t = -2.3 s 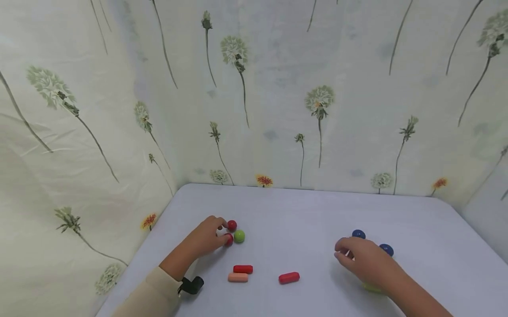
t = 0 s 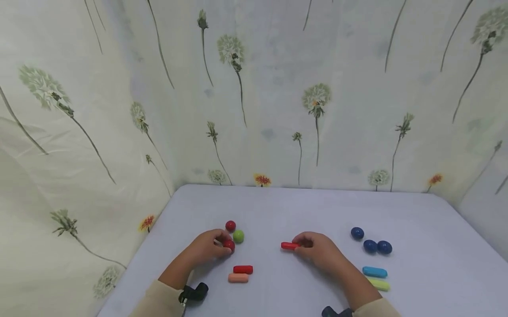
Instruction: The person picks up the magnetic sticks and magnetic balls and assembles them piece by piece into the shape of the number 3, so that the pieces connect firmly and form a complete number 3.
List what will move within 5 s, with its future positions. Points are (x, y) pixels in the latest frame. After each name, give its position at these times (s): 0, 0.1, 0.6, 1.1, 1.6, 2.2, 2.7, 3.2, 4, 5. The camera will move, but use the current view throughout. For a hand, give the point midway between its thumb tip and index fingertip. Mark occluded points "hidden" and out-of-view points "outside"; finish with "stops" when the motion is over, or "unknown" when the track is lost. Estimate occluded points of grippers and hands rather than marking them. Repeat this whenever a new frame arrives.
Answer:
red magnetic ball: (229, 246) (230, 247) (247, 251) (258, 250) (271, 249) stops
left hand: (242, 243) (244, 245) (259, 247) (269, 245) (283, 245) stops
right hand: (302, 243) (302, 244) (301, 245) (301, 245) (301, 246) (302, 246) (320, 232) (373, 232) (393, 247) (392, 244)

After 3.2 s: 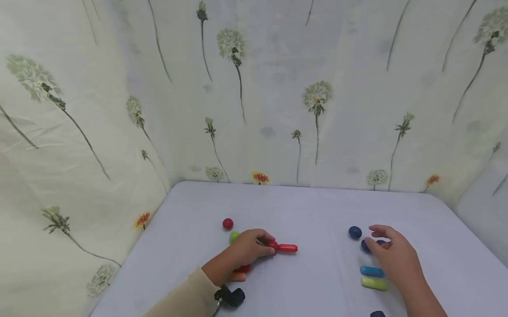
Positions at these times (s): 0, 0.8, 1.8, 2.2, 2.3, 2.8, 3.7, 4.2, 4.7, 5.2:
dark blue magnetic ball: (381, 245) (381, 245) (381, 246) (382, 244) (383, 242) (362, 236) (313, 243) (306, 248) stops
right hand: (372, 231) (390, 246) (389, 243) (389, 241) (390, 239) (369, 232) (321, 240) (314, 246) stops

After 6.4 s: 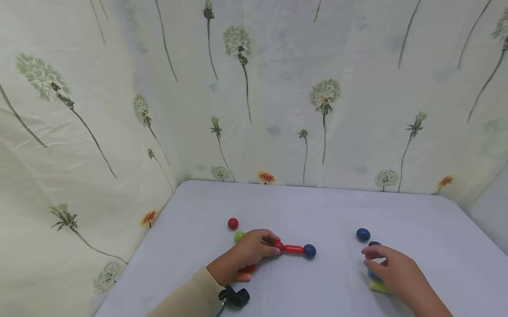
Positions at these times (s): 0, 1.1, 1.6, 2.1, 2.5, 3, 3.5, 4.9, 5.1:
light blue magnetic stick: (373, 275) (383, 278) (384, 278) (378, 267) (369, 254) (350, 245) (327, 235) (308, 234) (310, 235)
right hand: (367, 254) (390, 274) (394, 277) (385, 268) (377, 253) (359, 245) (337, 238) (320, 236) (322, 235)

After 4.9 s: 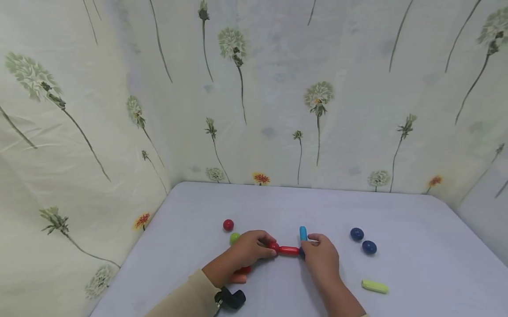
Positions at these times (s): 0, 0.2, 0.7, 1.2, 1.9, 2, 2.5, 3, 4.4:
left hand: (285, 246) (286, 246) (286, 246) (286, 247) (286, 246) (286, 246) (290, 246) (300, 247) (307, 248)
right hand: (315, 236) (317, 235) (316, 236) (316, 236) (318, 236) (319, 236) (333, 228) (372, 228) (377, 240)

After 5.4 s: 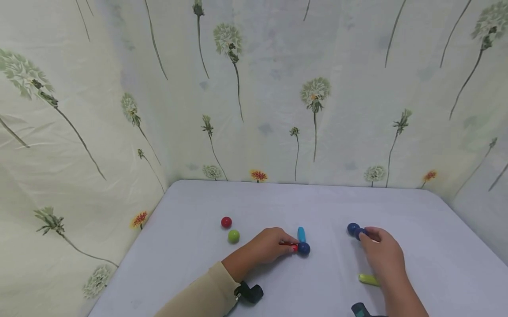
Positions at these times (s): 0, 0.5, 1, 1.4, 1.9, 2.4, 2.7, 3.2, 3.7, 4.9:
dark blue magnetic ball: (361, 233) (331, 233) (317, 229) (309, 223) (305, 222) stops
left hand: (304, 245) (305, 245) (306, 244) (304, 244) (304, 243) (305, 243) (303, 245) (299, 246) (296, 246) (284, 246)
right hand: (370, 227) (341, 227) (326, 224) (318, 218) (315, 217) (314, 217) (316, 216) (322, 211) (341, 232) (374, 273)

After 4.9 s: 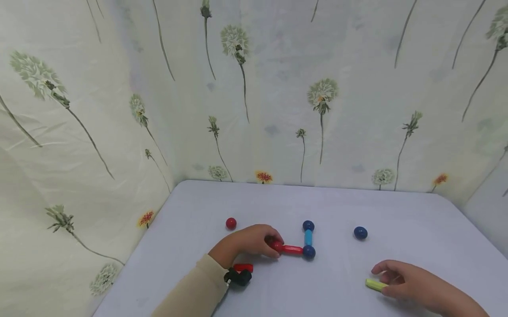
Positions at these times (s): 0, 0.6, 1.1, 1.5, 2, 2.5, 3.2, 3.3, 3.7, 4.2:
yellow-green magnetic stick: (377, 285) (378, 285) (370, 275) (356, 258) (342, 245) (327, 226) (310, 211) stops
right hand: (381, 278) (386, 283) (377, 275) (362, 257) (349, 242) (336, 225) (320, 211) stops

